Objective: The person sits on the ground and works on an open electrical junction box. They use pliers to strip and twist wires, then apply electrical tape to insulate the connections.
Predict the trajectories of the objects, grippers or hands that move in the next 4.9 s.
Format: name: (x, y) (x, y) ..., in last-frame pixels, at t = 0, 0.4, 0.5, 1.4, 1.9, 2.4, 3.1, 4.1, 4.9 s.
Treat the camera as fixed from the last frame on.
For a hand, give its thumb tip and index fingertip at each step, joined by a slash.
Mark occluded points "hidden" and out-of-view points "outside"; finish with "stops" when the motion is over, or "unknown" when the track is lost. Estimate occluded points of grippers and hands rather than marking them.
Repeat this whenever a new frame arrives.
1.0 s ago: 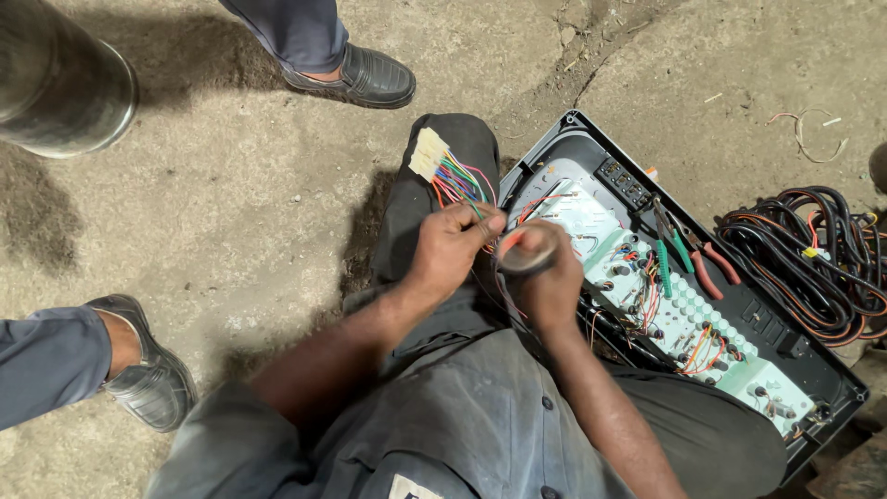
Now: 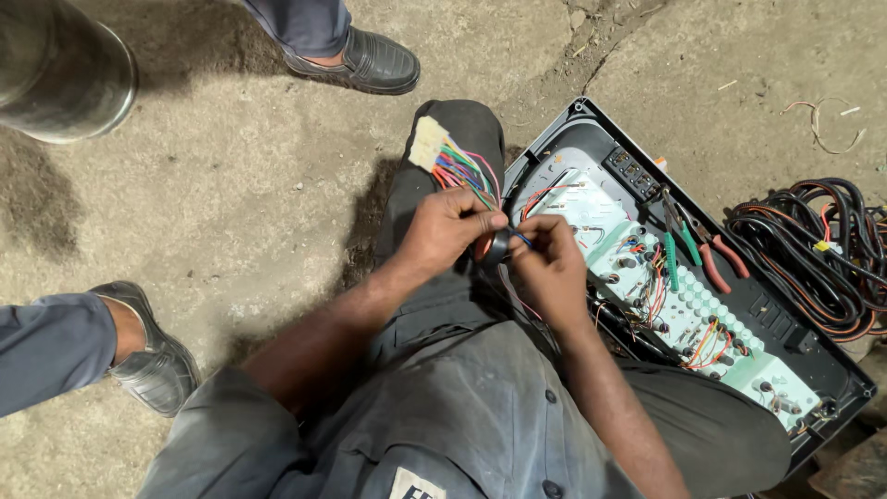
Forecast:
black electrical tape roll: (493, 247) (525, 230) (517, 237) (536, 229) (516, 237) (497, 245) (430, 242) (469, 242) (468, 244)
left hand: (499, 219)/(494, 226) (505, 228)/(509, 231) (505, 229)/(507, 233) (503, 218)/(498, 230) (492, 213)/(505, 192) (495, 237)/(493, 228) (421, 235)/(449, 225) (467, 227)/(480, 215) (473, 232)/(474, 222)
right hand: (517, 245)/(521, 223) (522, 226)/(522, 220) (521, 237)/(525, 220) (526, 236)/(520, 224) (496, 221)/(505, 206) (505, 201)/(508, 205) (520, 207)/(525, 195) (514, 233)/(500, 231) (494, 240)/(503, 231)

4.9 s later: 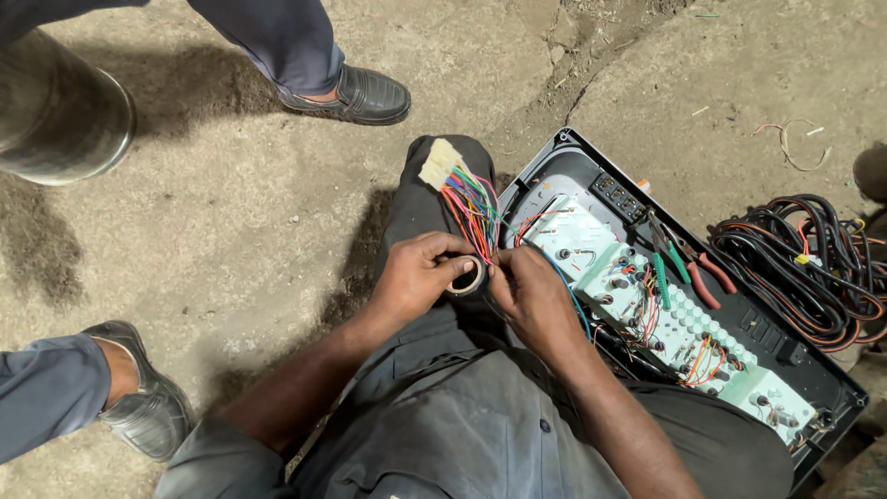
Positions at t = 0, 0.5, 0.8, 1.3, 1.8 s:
black electrical tape roll: (466, 274) (459, 268) (471, 256) (474, 260) (467, 262)
left hand: (469, 263)/(470, 252) (469, 291)/(467, 279) (482, 274)/(482, 260) (475, 280)/(482, 267) (475, 276)/(473, 274)

